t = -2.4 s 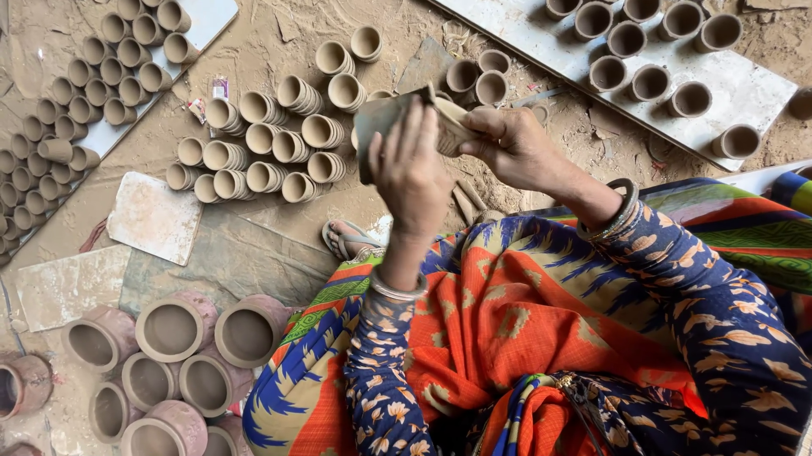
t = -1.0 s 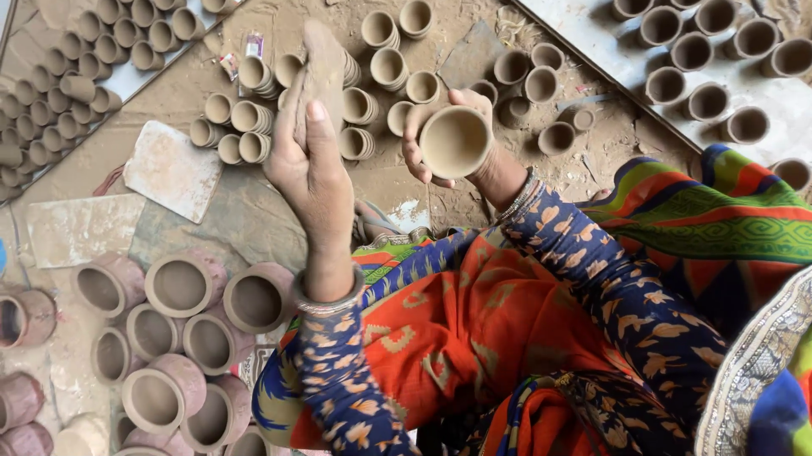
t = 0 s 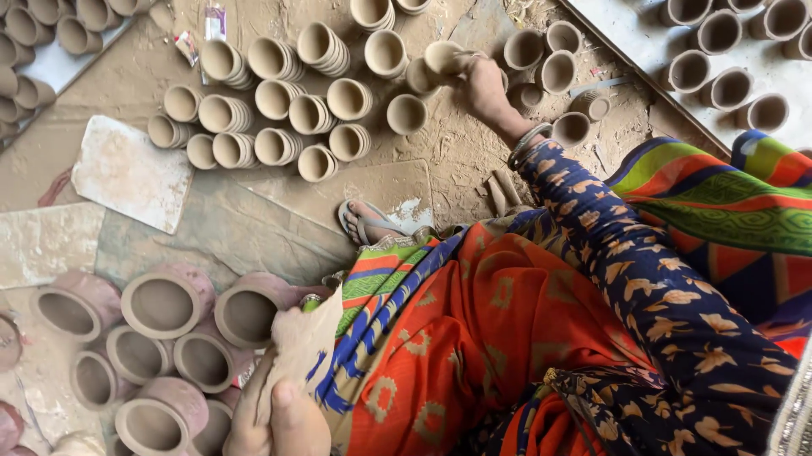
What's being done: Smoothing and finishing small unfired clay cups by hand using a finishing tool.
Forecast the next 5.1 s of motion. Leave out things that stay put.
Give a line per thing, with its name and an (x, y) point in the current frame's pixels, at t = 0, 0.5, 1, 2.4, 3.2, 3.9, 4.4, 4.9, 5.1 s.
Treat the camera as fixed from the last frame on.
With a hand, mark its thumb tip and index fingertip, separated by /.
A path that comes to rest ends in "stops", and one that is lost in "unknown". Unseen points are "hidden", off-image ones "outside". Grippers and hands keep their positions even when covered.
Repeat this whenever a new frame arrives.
small ribbed clay cup: (443, 61) (443, 42) stops
small ribbed clay cup: (500, 80) (500, 80) (500, 80) (435, 105) (433, 107) (459, 118) (449, 135) (438, 100) (442, 97)
flat clay-covered finishing pad: hidden hidden (293, 306) (385, 97) (409, 150) (438, 139) (405, 133) (411, 89) (420, 75)
right hand: (449, 74)/(443, 68) (447, 73)/(441, 72) (469, 101)/(465, 74) (478, 95)/(484, 99) (451, 148)/(474, 99) (469, 117)/(458, 79) (485, 97)/(462, 100) (484, 99)/(457, 93) (486, 112)/(452, 93)

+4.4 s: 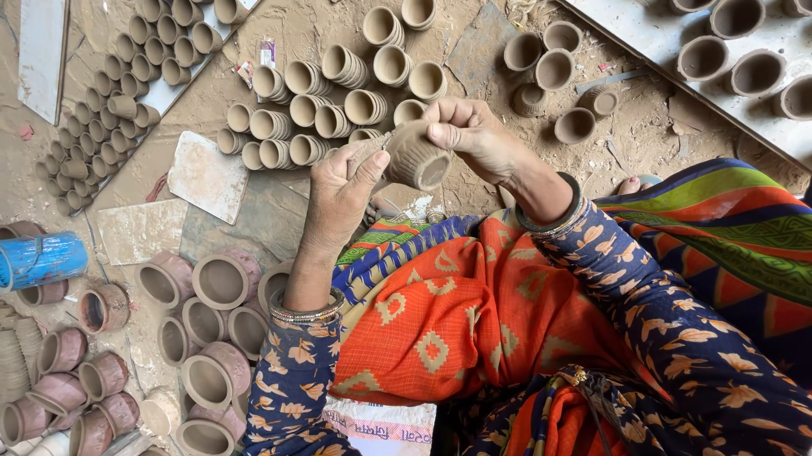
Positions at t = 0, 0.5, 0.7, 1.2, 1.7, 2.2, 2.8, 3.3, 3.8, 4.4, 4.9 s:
small ribbed clay cup: (419, 155) (404, 126) (400, 124) (404, 115) hidden hidden (420, 94) (427, 101) (437, 100) hidden hidden
flat clay-covered finishing pad: (369, 155) (364, 120) (358, 111) (336, 88) (378, 86) (377, 80) (366, 79) (393, 79) (391, 62) (411, 74) (402, 82)
left hand: (382, 151)/(386, 140) (361, 138)/(363, 113) (360, 136)/(361, 96) (395, 101)/(372, 41) (425, 92)/(414, 42) (427, 86)/(417, 35) (346, 83)/(346, 24) (369, 83)/(391, 40) (392, 92)/(378, 31) (464, 98)/(464, 40) (442, 59)/outside
right hand: (436, 122)/(425, 125) (434, 124)/(417, 119) (428, 135)/(404, 121) (416, 146)/(406, 122) (441, 120)/(430, 104) (441, 127)/(430, 120) (462, 102)/(438, 84) (447, 118)/(423, 88) (439, 132)/(435, 103) (457, 125)/(455, 99) (452, 127)/(449, 96)

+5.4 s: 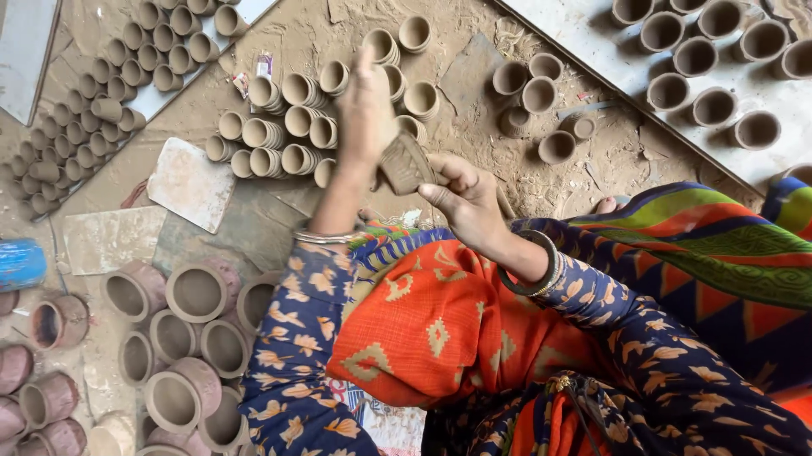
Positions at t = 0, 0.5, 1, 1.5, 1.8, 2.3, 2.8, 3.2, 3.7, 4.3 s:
small ribbed clay cup: (406, 162) (410, 144) (427, 130) (452, 114) (417, 155) (421, 150) (426, 146) (430, 142) (431, 124) (485, 117)
flat clay-covered finishing pad: (384, 120) (374, 115) (385, 95) (391, 123) (394, 151) (386, 143) (378, 135) (372, 129) (383, 131) (424, 122)
left hand: (365, 56)/(367, 41) (345, 95)/(364, 54) (388, 113)/(397, 68) (432, 105)/(405, 59) (401, 97)/(388, 56) (405, 105)/(388, 64) (419, 102)/(396, 58) (330, 98)/(336, 67) (355, 105)/(360, 49) (429, 127)/(423, 73)
right hand: (426, 176)/(422, 148) (438, 151)/(419, 127) (443, 153)/(427, 114) (435, 155)/(433, 141) (421, 175)/(425, 162) (418, 174)/(419, 150) (431, 169)/(430, 153) (450, 168)/(434, 133) (459, 139)/(433, 104) (502, 143)/(489, 127)

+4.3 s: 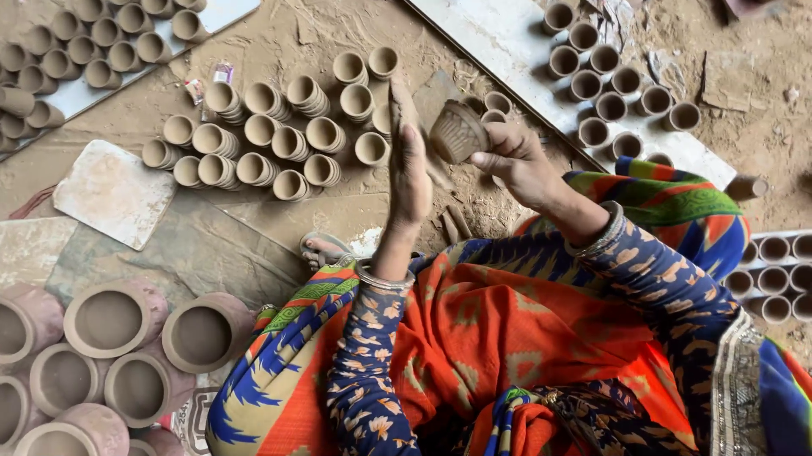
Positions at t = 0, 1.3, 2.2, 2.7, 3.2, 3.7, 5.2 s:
small ribbed clay cup: (458, 133) (441, 181) (450, 172) (451, 164) (447, 171) (444, 178) (456, 163)
flat clay-covered finishing pad: (409, 127) (398, 169) (404, 162) (412, 170) (420, 177) (395, 183) (401, 171)
left hand: (416, 128)/(408, 85) (367, 159)/(380, 138) (395, 165)/(391, 124) (436, 177)/(420, 140) (449, 180)/(432, 147) (362, 163)/(360, 134) (399, 173)/(397, 151)
right hand: (472, 157)/(460, 143) (463, 183)/(445, 171) (472, 157)/(454, 155) (456, 189)/(446, 171) (454, 198)/(450, 189) (456, 198)/(446, 184) (470, 155)/(458, 153)

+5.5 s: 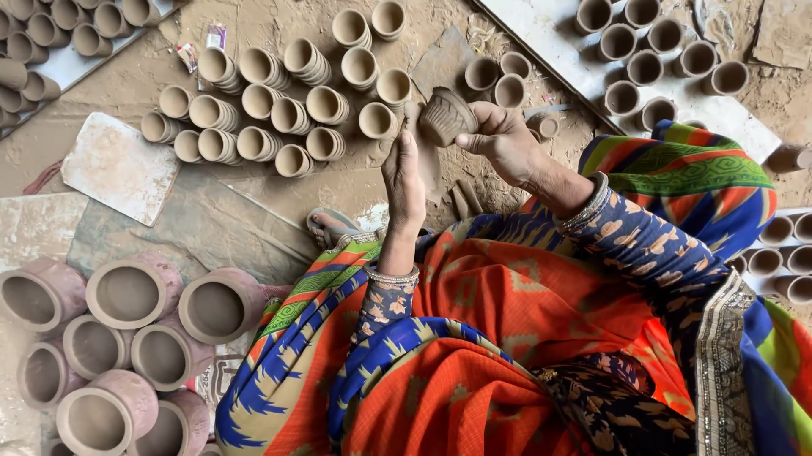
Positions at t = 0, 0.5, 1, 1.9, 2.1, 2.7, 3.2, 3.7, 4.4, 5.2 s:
small ribbed clay cup: (447, 118) (455, 120) (450, 131) (456, 134) (458, 127) (447, 115) (448, 133) (457, 123) (432, 160) (438, 148)
flat clay-covered finishing pad: (424, 149) (396, 142) (392, 150) (403, 144) (399, 137) (423, 154) (391, 147) (406, 165) (406, 136) (419, 150)
left hand: (403, 136)/(408, 109) (450, 146)/(433, 109) (448, 144)/(434, 112) (454, 154)/(444, 124) (451, 148)/(442, 118) (403, 134)/(409, 111) (442, 145)/(429, 112) (446, 147)/(431, 114) (422, 137)/(415, 104) (384, 127)/(422, 107)
right hand: (459, 142)/(449, 120) (455, 143)/(450, 123) (456, 148)/(452, 134) (461, 139)/(450, 123) (468, 127)/(458, 114) (456, 143)/(445, 119) (450, 156)/(445, 142) (452, 150)/(463, 149) (444, 178)/(443, 169) (464, 134)/(449, 117)

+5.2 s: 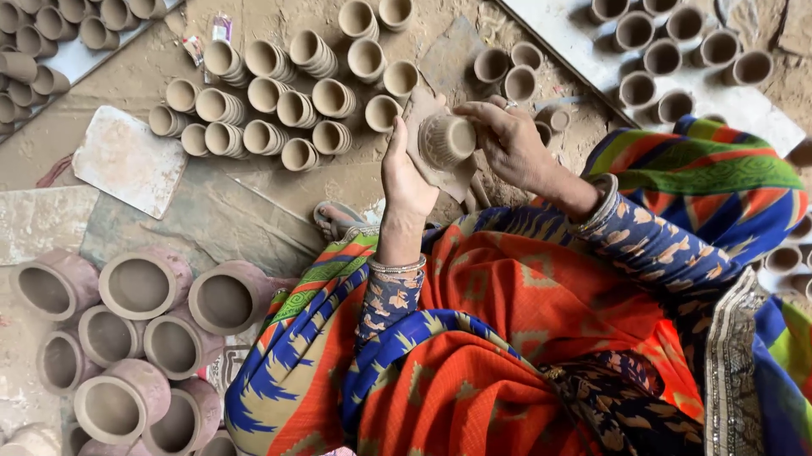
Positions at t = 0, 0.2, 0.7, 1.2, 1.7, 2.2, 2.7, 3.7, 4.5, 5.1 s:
small ribbed clay cup: (448, 139) (446, 148) (478, 175) (482, 163) (475, 171) (483, 184) (466, 179) hidden hidden (436, 173)
flat clay-covered finishing pad: (429, 142) (429, 147) (461, 177) (390, 170) (401, 182) (439, 185) (453, 183) (417, 180) (397, 182) (440, 202)
left hand: (394, 119)/(432, 98) (396, 121)/(433, 99) (445, 146)/(439, 113) (371, 158)/(358, 93) (396, 186)/(360, 111) (529, 238)/(565, 207) (428, 143)/(427, 107) (467, 199)/(470, 149) (443, 164)/(427, 116) (408, 145)/(413, 114)
right hand: (475, 125)/(459, 108) (475, 138)/(459, 116) (472, 168)/(471, 155) (487, 124)/(467, 153) (474, 128)/(469, 164) (468, 144)/(461, 178) (463, 152)/(461, 160) (444, 174)/(431, 173) (430, 151)/(432, 162) (434, 169)/(445, 159)

